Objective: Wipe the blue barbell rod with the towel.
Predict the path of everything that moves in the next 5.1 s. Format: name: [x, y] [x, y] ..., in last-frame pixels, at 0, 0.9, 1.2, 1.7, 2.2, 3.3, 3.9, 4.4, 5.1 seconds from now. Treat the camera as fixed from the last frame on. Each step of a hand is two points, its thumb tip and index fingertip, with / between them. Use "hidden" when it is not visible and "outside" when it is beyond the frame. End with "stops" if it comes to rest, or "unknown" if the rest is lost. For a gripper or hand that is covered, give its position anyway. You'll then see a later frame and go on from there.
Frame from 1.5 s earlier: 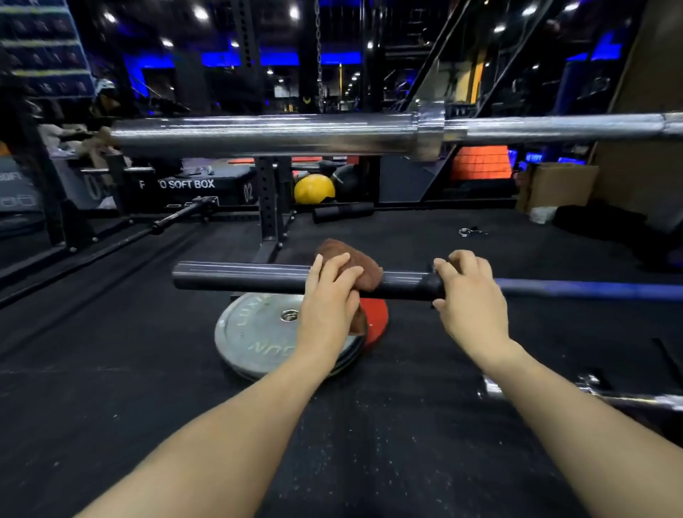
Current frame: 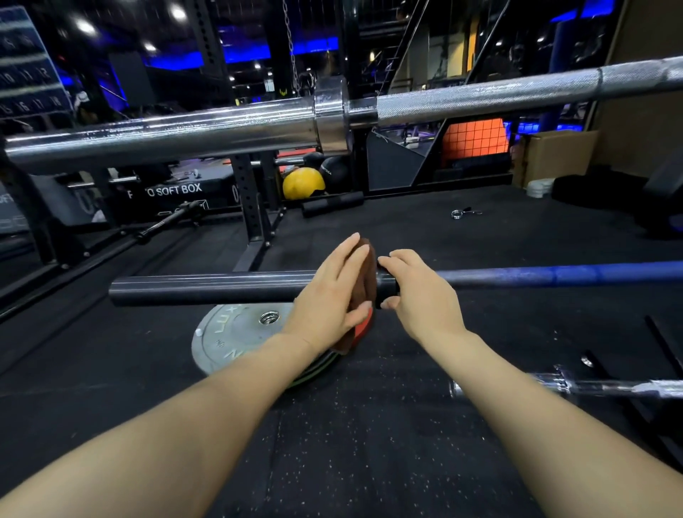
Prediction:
brown towel: [361, 290] [279, 285] [223, 292] [163, 294] [142, 295] [329, 289] [345, 285] [280, 292] [161, 298]
left hand: [365, 303]/[364, 248] [280, 314]/[286, 273] [227, 301]/[231, 271] [167, 313]/[161, 275] [145, 304]/[137, 269] [326, 329]/[332, 271] [370, 279]/[374, 248] [291, 305]/[294, 274] [170, 304]/[165, 274]
right hand: [389, 294]/[381, 251] [318, 294]/[318, 260] [276, 299]/[274, 267] [252, 298]/[246, 276] [236, 286]/[239, 259] [384, 304]/[383, 256] [384, 287]/[383, 251] [331, 282]/[325, 258] [247, 297]/[240, 277]

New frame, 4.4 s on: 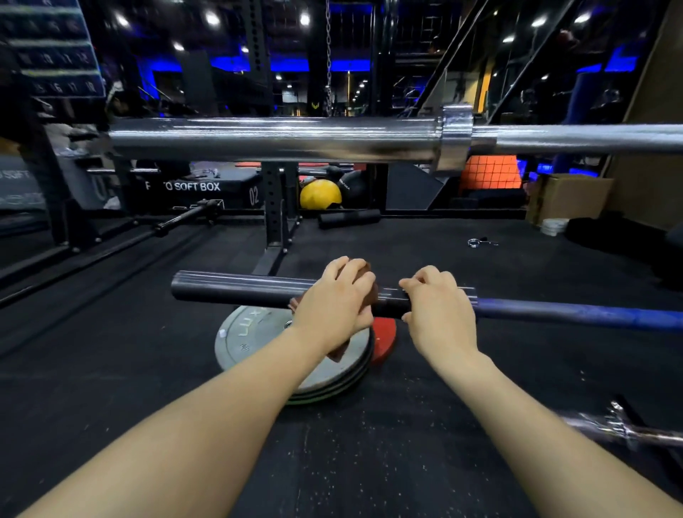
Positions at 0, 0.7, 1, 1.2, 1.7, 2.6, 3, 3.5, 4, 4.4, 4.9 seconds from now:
brown towel: [348, 303] [222, 296] [212, 294] [184, 296] [211, 303] [424, 305] [399, 303] [278, 301] [207, 293] [195, 297] [200, 339]
left hand: [359, 318]/[363, 287] [231, 303]/[228, 272] [222, 294]/[214, 255] [191, 294]/[178, 256] [218, 305]/[205, 258] [445, 306]/[447, 258] [420, 304]/[422, 274] [291, 297]/[292, 272] [216, 289]/[213, 265] [200, 289]/[186, 267] [201, 314]/[184, 297]
right hand: [409, 299]/[402, 275] [313, 305]/[308, 284] [317, 302]/[309, 281] [317, 298]/[308, 281] [318, 291]/[314, 270] [467, 290]/[467, 272] [452, 293]/[452, 273] [354, 323]/[352, 295] [308, 312]/[298, 294] [308, 297]/[300, 284] [302, 295]/[297, 278]

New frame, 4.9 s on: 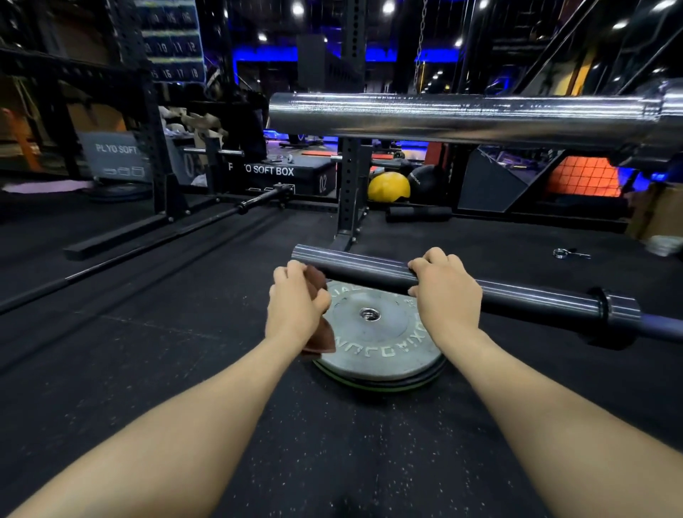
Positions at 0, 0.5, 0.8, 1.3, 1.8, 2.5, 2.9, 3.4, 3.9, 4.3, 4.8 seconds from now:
brown towel: [318, 312] [490, 309] [572, 294] [538, 292] [513, 287] [376, 263] [316, 251] [387, 272] [524, 302] [600, 348] [614, 377]
left hand: [321, 288]/[306, 270] [486, 255]/[488, 253] [528, 270]/[535, 262] [416, 293]/[419, 263] [420, 280]/[424, 256] [295, 258]/[295, 251] [277, 267]/[292, 258] [295, 263]/[300, 258] [424, 275]/[429, 247] [538, 307]/[548, 276] [551, 305]/[570, 282]
right hand: [422, 283]/[417, 265] [482, 274]/[478, 250] [582, 293]/[580, 258] [495, 298]/[524, 270] [500, 289]/[507, 270] [348, 278]/[352, 246] [306, 270]/[284, 249] [391, 315]/[369, 300] [521, 343]/[506, 331] [612, 399]/[578, 355] [623, 398]/[586, 366]

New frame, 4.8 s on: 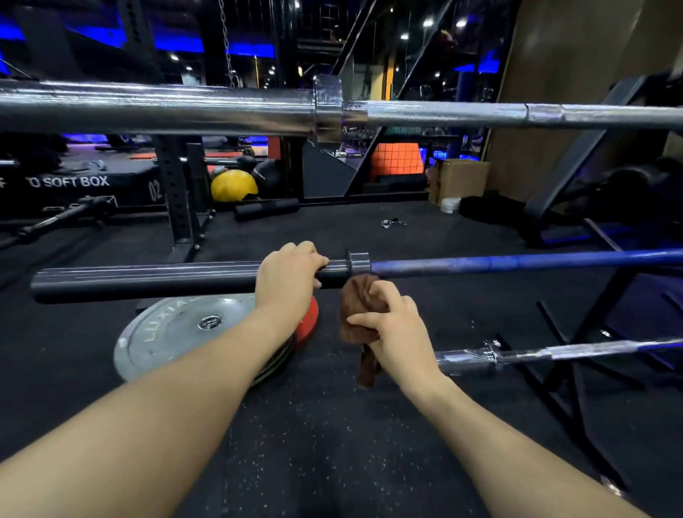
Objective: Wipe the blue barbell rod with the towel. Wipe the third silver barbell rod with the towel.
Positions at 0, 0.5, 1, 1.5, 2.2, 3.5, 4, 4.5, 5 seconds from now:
brown towel: [362, 315] [370, 315] [460, 356] [456, 354] [478, 363] [471, 363] [418, 367] [436, 342] [475, 362]
left hand: [315, 270]/[327, 248] [323, 268]/[327, 247] [396, 336]/[405, 315] [431, 361]/[420, 337] [458, 351]/[460, 336] [473, 348]/[464, 331] [420, 355]/[411, 337] [437, 328]/[429, 315] [484, 347]/[474, 329]
right hand: [369, 329]/[344, 313] [368, 322]/[363, 298] [459, 345]/[463, 327] [451, 360]/[457, 330] [500, 359]/[484, 336] [491, 374]/[473, 337] [491, 378]/[479, 343] [485, 366]/[475, 339] [493, 369]/[482, 343]

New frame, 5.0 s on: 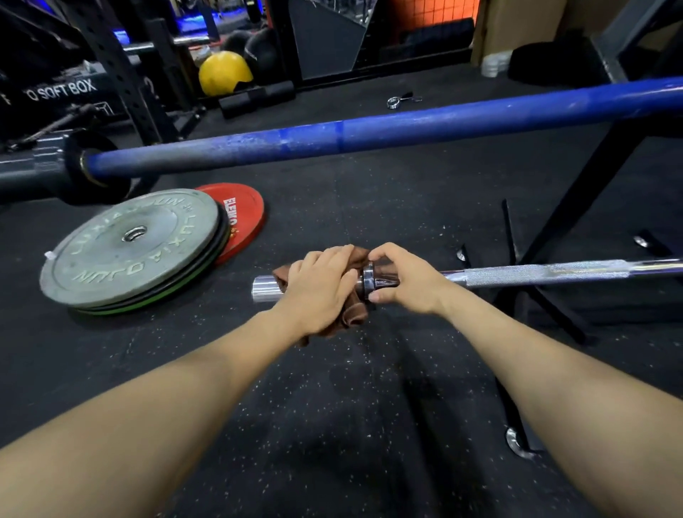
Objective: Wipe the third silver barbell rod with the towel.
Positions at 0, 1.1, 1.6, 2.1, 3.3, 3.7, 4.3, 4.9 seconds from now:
brown towel: [341, 288] [341, 283] [287, 289] [234, 314] [313, 287] [279, 287] [324, 280] [342, 283]
left hand: [352, 269]/[355, 243] [351, 263]/[340, 263] [289, 278]/[282, 276] [223, 283]/[218, 286] [313, 281]/[306, 275] [272, 290]/[264, 282] [322, 263]/[313, 259] [346, 275]/[340, 267]

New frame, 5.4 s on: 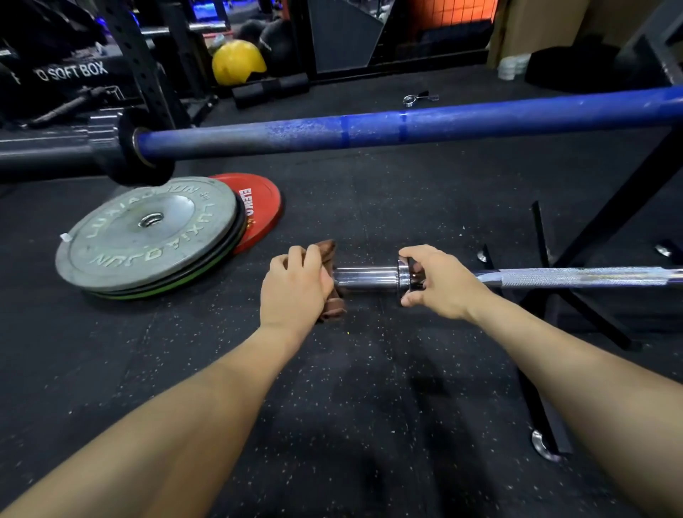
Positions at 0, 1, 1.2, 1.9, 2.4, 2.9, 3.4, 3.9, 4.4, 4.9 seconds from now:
brown towel: [323, 280] [282, 294] [325, 282] [424, 327] [407, 307] [394, 323] [391, 323] [387, 329] [388, 333] [388, 353]
left hand: [315, 271]/[307, 270] [282, 268]/[267, 260] [329, 254]/[313, 233] [404, 268]/[436, 286] [360, 295]/[358, 254] [359, 280]/[358, 267] [363, 285]/[367, 262] [367, 286]/[369, 262] [365, 284]/[370, 259] [360, 286]/[360, 262]
right hand: [400, 299]/[396, 249] [405, 302]/[405, 267] [380, 283]/[378, 250] [403, 307]/[420, 264] [403, 297]/[414, 256] [393, 309]/[411, 292] [393, 310]/[413, 294] [393, 317]/[404, 307] [393, 321]/[406, 313] [396, 333]/[410, 324]

